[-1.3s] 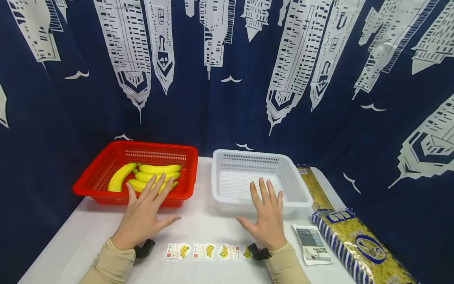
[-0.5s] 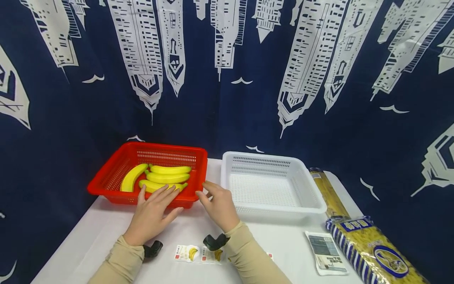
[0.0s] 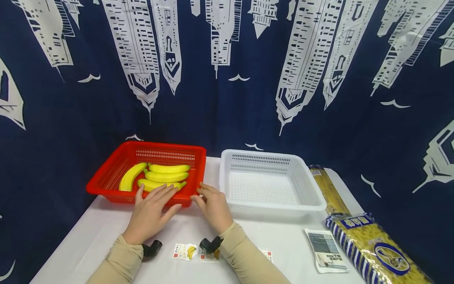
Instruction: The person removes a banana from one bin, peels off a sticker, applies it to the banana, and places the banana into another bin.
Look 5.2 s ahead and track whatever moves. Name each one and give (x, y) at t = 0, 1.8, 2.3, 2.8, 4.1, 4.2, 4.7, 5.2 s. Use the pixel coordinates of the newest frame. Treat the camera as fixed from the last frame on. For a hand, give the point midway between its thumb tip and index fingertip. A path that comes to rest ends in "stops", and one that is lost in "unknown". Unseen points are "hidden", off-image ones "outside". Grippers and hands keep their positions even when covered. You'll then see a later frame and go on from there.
yellow banana: (131, 174) (133, 172) (132, 172) (132, 171) (133, 154) (140, 152) (165, 159) (177, 171)
left hand: (184, 198) (134, 179) unknown

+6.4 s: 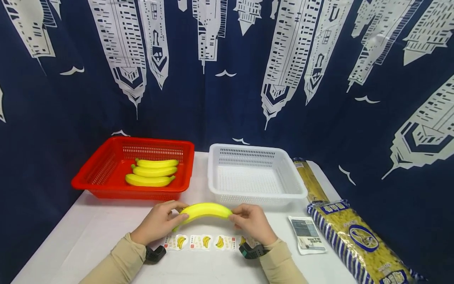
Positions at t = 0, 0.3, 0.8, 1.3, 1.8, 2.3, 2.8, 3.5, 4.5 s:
white sticker backing strip: (189, 242) (189, 242) (189, 242) (189, 242) (189, 242) (189, 242) (194, 243) (201, 231) (202, 234)
banana picture sticker: (176, 242) (176, 242) (176, 242) (176, 242) (176, 242) (179, 245) (186, 243) (194, 226) (198, 230)
left hand: (194, 212) (194, 213) (195, 216) (195, 215) (190, 239) (189, 239) (196, 239) (202, 229) (207, 231)
right hand: (234, 216) (233, 221) (235, 222) (235, 224) (237, 218) (226, 219) (206, 234) (211, 230) (207, 232)

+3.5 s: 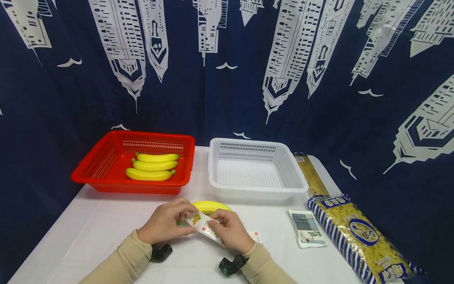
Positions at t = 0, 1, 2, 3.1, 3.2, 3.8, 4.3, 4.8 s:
left hand: (202, 223) (208, 225) (205, 223) (205, 221) (204, 221) (202, 217) (200, 215) (198, 212)

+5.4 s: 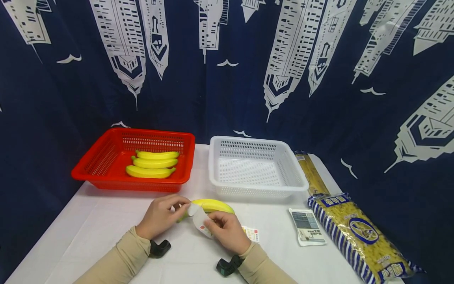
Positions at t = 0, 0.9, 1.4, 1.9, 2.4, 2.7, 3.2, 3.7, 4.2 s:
white sticker backing strip: (201, 223) (201, 223) (201, 223) (201, 223) (201, 224) (201, 223) (201, 224) (201, 224) (196, 233)
banana picture sticker: (194, 210) (192, 209) (191, 207) (190, 206) (188, 205) (187, 203) (185, 201) (183, 197) (183, 191)
left hand: (195, 207) (193, 205) (191, 202) (189, 201) (187, 199) (185, 197) (183, 195) (180, 192) (180, 192)

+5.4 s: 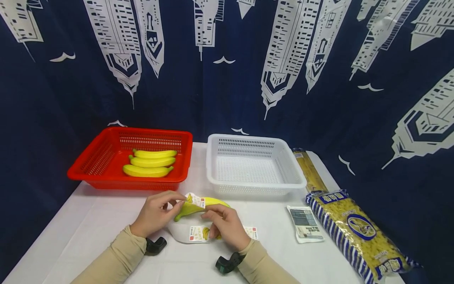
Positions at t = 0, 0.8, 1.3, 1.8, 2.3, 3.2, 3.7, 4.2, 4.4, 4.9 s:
banana picture sticker: (196, 200) (208, 204) (208, 204) (203, 208) stops
left hand: (189, 204) (195, 204) (197, 209) (198, 207) (200, 211) stops
right hand: (210, 211) (219, 206) (220, 204) (217, 209) (216, 204) (215, 209) stops

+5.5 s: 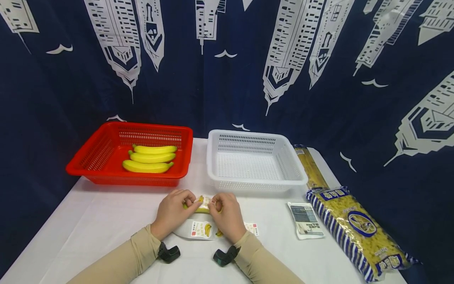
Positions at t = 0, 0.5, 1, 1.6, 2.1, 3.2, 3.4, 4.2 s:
yellow banana: (203, 206) (204, 206) (204, 206) (203, 206) (203, 206) (203, 206) (204, 205) (223, 203)
banana picture sticker: (204, 202) (204, 202) (204, 202) (203, 202) (204, 204) (207, 203) (207, 203) (224, 202)
left hand: (202, 204) (202, 202) (201, 200) (205, 202) (207, 202) (204, 202) (203, 201) (209, 182)
right hand: (215, 204) (217, 202) (217, 200) (214, 205) (211, 205) (217, 206) (222, 206) (242, 205)

